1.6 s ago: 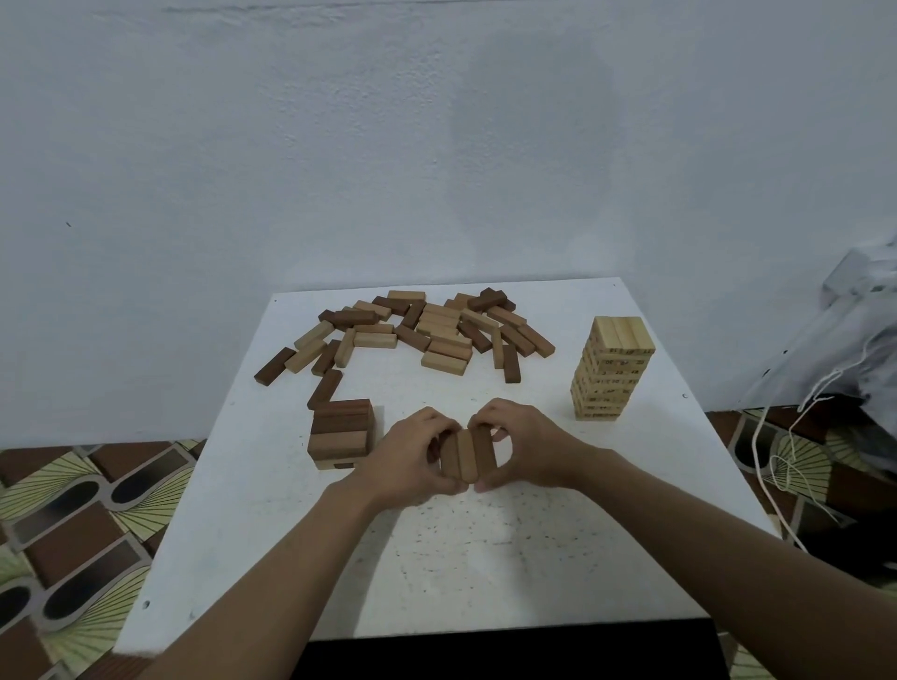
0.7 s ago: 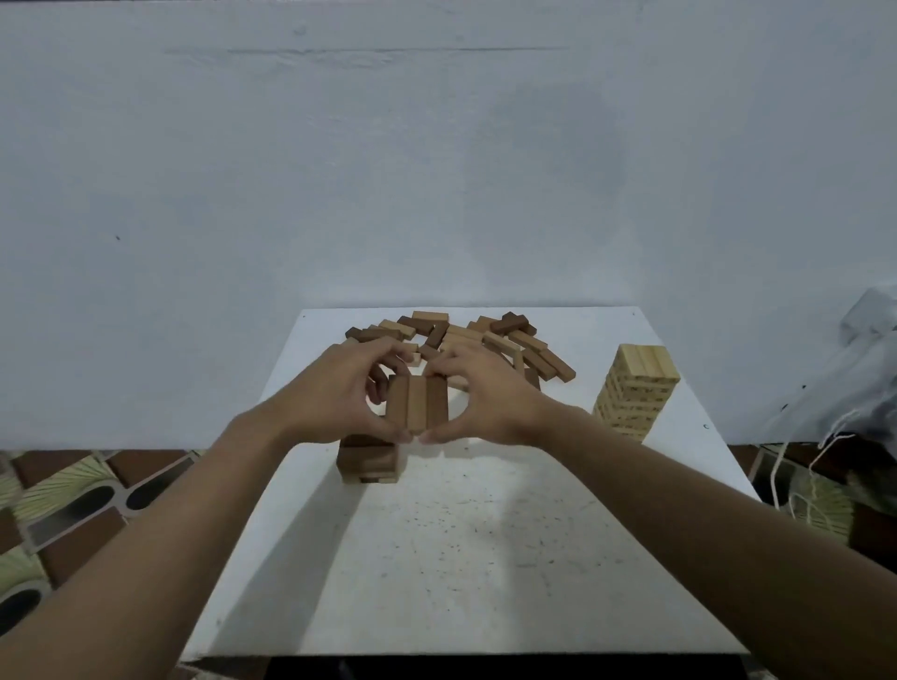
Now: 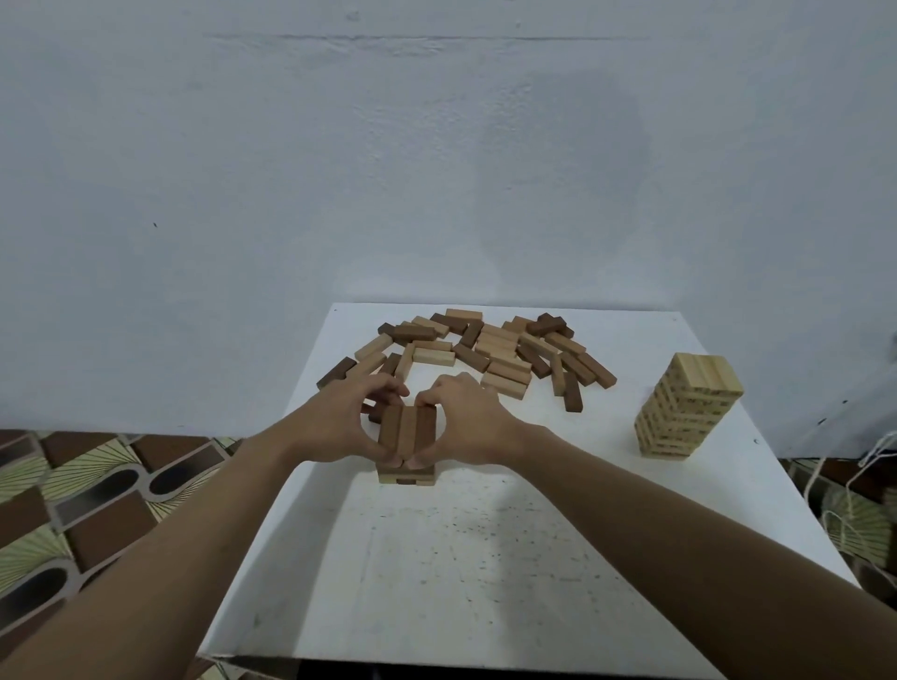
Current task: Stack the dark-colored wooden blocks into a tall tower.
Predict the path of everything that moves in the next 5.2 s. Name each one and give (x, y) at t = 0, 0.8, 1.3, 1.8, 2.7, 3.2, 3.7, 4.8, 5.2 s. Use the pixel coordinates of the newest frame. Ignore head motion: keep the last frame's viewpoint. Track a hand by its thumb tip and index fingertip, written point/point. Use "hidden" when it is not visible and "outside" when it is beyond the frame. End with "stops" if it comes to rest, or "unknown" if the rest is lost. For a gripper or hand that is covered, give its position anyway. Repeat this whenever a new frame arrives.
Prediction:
left hand: (397, 462)/(408, 392) (392, 471)/(406, 395) (401, 469)/(411, 396) (404, 467)/(413, 397) (398, 466)/(404, 390) (399, 462)/(403, 400) (396, 463)/(402, 403) (503, 407)/(517, 375) (516, 404)/(511, 373)
right hand: (400, 460)/(416, 419) (406, 468)/(415, 411) (405, 467)/(416, 409) (407, 464)/(416, 410) (413, 466)/(420, 389) (413, 469)/(422, 410) (411, 466)/(421, 412) (546, 419)/(532, 394) (561, 405)/(531, 378)

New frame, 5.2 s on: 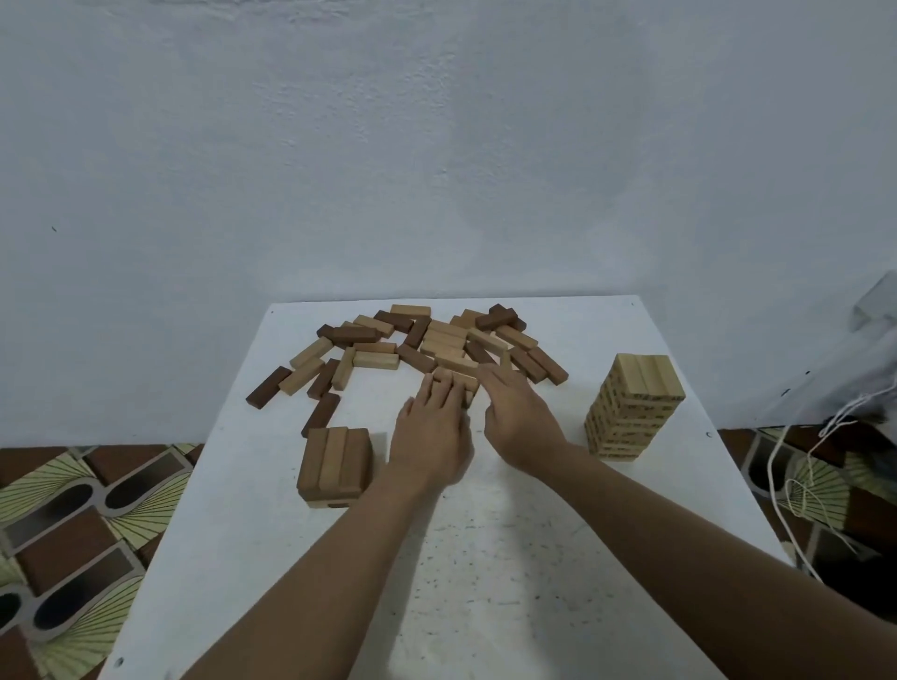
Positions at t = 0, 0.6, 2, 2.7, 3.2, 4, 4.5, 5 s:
row of three tan wooden blocks: (457, 379) (454, 437) (452, 507) (459, 516) (461, 510) stops
left hand: (460, 410)/(456, 375) (466, 461)/(460, 432) (473, 540)/(441, 482) (458, 547)/(448, 481) (453, 559)/(423, 489) (442, 542)/(420, 490) (441, 540)/(420, 491) (454, 545)/(422, 481)
right hand: (504, 411)/(474, 381) (481, 407)/(465, 406) (458, 514)/(469, 499) (464, 540)/(457, 492) (490, 546)/(500, 470) (488, 532)/(501, 486) (487, 530)/(502, 490) (485, 541)/(491, 476)

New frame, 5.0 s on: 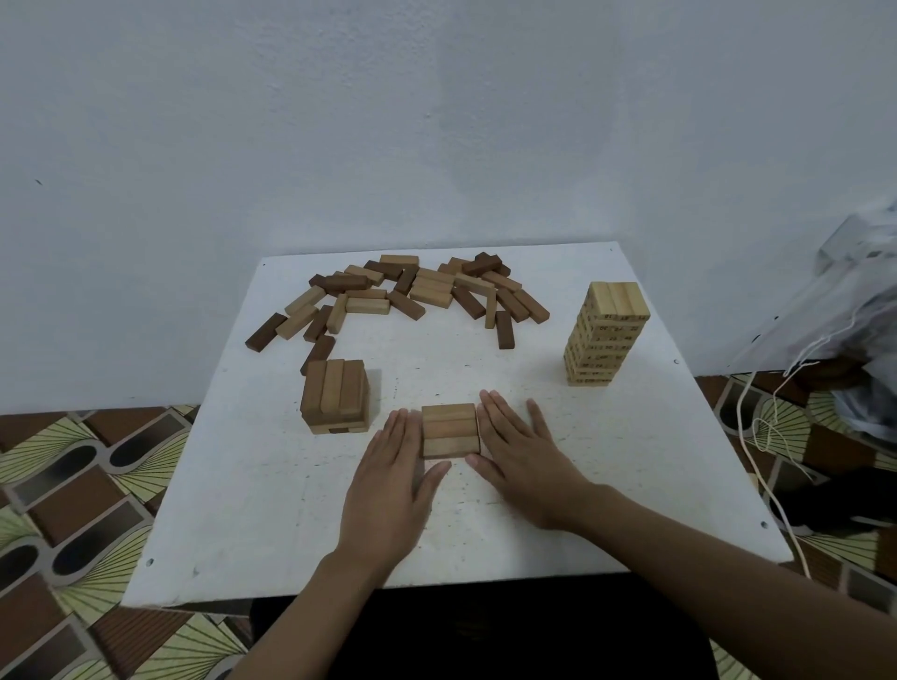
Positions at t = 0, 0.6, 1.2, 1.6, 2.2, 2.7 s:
row of three tan wooden blocks: (450, 429) (452, 428) (443, 407) (352, 363) (340, 377) (342, 378)
left hand: (446, 456)/(415, 406) (448, 458)/(445, 386) (442, 426)/(440, 358) (340, 390)/(340, 328) (321, 408)/(328, 348) (328, 413)/(337, 332)
right hand: (473, 451)/(478, 402) (458, 458)/(458, 394) (450, 434)/(443, 376) (355, 384)/(362, 332) (333, 398)/(346, 349) (339, 414)/(352, 340)

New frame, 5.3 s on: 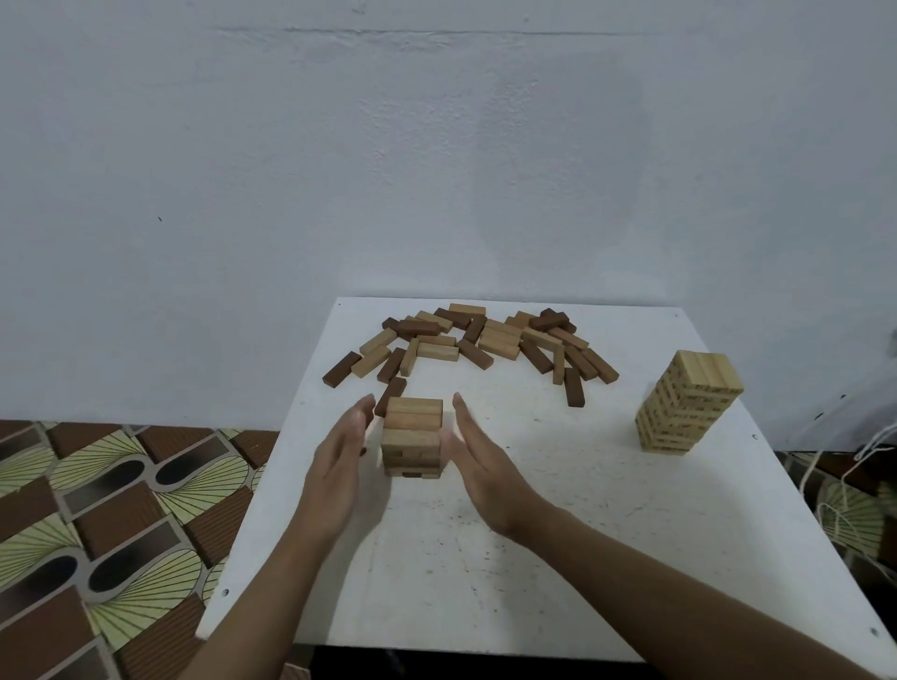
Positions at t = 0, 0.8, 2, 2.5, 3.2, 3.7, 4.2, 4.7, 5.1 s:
row of three tan wooden blocks: (413, 422) (413, 422) (427, 452) (416, 426) stops
dark brown wooden block: (475, 355) (486, 357) (511, 405) stops
dark brown wooden block: (535, 356) (535, 346) (525, 395) (524, 404) stops
left hand: (367, 401)/(381, 388) (478, 372)/(487, 362) (492, 381)/(503, 382) (391, 392)/(410, 377) (384, 424)/(400, 403) (374, 419)/(374, 397) (403, 429)/(379, 399) (386, 450)/(385, 420) (407, 459)/(383, 428)
right hand: (442, 424)/(452, 390) (540, 381)/(537, 355) (533, 410)/(521, 412) (410, 469)/(427, 399) (412, 450)/(427, 382) (426, 433)/(440, 387) (419, 441)/(444, 393) (411, 451)/(445, 399) (412, 450)/(442, 400)

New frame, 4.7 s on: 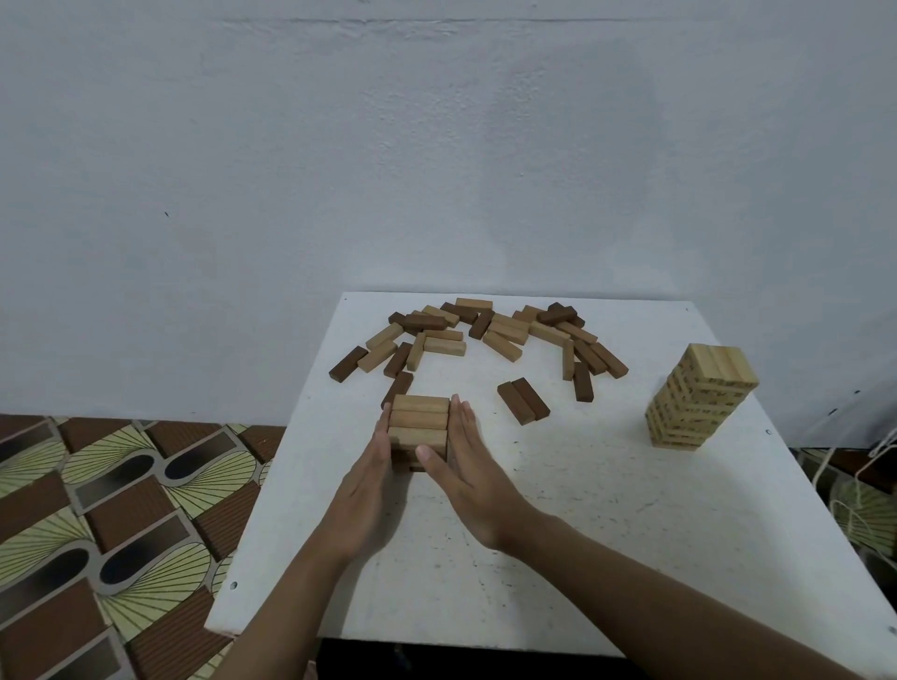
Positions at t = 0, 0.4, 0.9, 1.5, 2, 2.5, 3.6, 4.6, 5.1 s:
left hand: (393, 444)/(392, 414) (414, 454)/(389, 423) (384, 406)/(389, 380) (393, 442)/(392, 405) (397, 443)/(397, 405) (399, 439)/(399, 403) (365, 409)/(384, 390) (406, 444)/(385, 381) (411, 460)/(426, 382)
right hand: (418, 446)/(452, 393) (419, 444)/(449, 394) (465, 419)/(467, 393) (426, 439)/(446, 383) (432, 436)/(448, 384) (427, 437)/(451, 388) (450, 413)/(450, 393) (448, 414)/(463, 381) (428, 460)/(430, 384)

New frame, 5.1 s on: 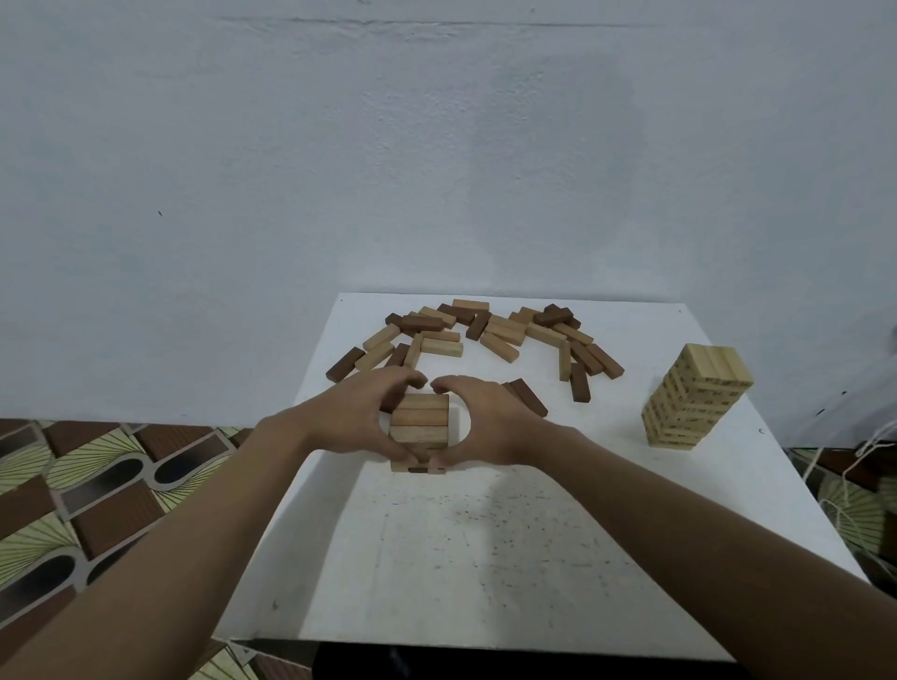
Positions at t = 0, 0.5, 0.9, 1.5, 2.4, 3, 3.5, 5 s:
dark brown wooden block: hidden hidden hidden (528, 399) (525, 430) (527, 446) (526, 453) (401, 404)
dark brown wooden block: (530, 397) (530, 397) (530, 397) (543, 401) (543, 433) (543, 450) (542, 452) (422, 407)
dark brown wooden block: (579, 383) (579, 383) (579, 383) (587, 369) (564, 423) (569, 448) (569, 451) (442, 405)
left hand: (411, 461)/(425, 383) (424, 465)/(438, 398) (424, 467)/(440, 395) (541, 404)/(546, 379) (538, 473)/(543, 441) (544, 480)/(542, 466) (543, 478)/(539, 432) (407, 441)/(418, 357)
right hand: (428, 460)/(429, 385) (427, 457)/(429, 399) (429, 458)/(431, 397) (566, 409)/(565, 372) (561, 460)/(554, 420) (560, 473)/(553, 423) (545, 482)/(538, 440) (414, 433)/(433, 395)

